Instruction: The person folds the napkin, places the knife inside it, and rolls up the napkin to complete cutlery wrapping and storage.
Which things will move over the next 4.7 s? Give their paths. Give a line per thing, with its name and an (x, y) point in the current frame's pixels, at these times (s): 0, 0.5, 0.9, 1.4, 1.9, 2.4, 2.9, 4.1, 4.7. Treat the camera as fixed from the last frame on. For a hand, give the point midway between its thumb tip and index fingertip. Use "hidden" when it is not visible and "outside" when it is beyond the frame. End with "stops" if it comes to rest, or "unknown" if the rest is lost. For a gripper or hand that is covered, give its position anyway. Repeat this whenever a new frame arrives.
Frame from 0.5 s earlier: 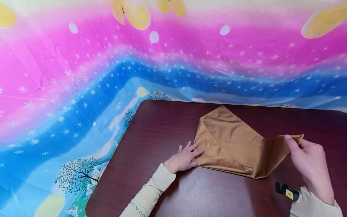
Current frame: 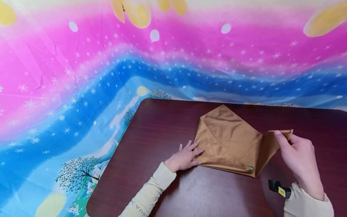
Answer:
golden brown cloth napkin: (232, 144) (228, 143) (226, 142) (224, 141) stops
right hand: (280, 135) (265, 135) (253, 136) (244, 138) (238, 138) (236, 138) (228, 138) (209, 149) (204, 156)

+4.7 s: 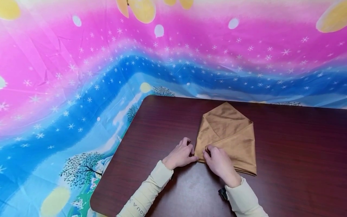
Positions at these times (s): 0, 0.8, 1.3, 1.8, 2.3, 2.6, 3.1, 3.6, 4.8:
left hand: (197, 157) (195, 156) (196, 158) (199, 155) (202, 159) (200, 163) (200, 164) (199, 163) (197, 158)
right hand: (207, 154) (205, 157) (224, 158) (242, 163) (244, 165) (244, 166) (249, 171) (250, 175) (255, 172)

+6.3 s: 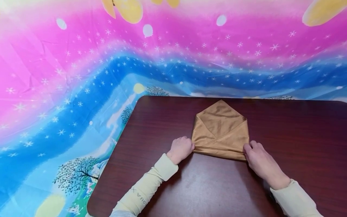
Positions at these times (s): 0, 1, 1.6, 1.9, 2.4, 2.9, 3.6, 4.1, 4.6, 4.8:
left hand: (192, 146) (197, 143) (198, 153) (194, 150) (193, 150) (194, 146) (194, 144) stops
right hand: (249, 155) (244, 163) (245, 164) (247, 163) (246, 160) (245, 157) (247, 155) stops

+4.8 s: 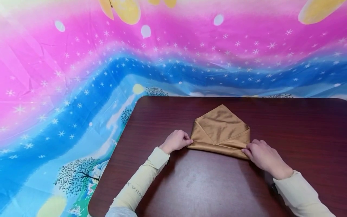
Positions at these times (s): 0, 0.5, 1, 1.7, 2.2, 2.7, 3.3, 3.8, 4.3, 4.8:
right hand: (248, 154) (249, 152) (247, 152) (247, 157) (248, 154) (248, 151) (248, 148) stops

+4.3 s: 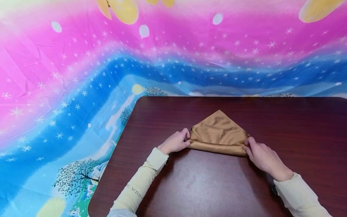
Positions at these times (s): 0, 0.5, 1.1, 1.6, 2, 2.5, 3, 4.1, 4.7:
left hand: (190, 141) (191, 140) (192, 141) (195, 146) (194, 148) (193, 146) (192, 144) (194, 138) (193, 137)
right hand: (248, 146) (248, 148) (248, 148) (246, 151) (246, 154) (247, 153) (248, 152) (249, 147) (247, 144)

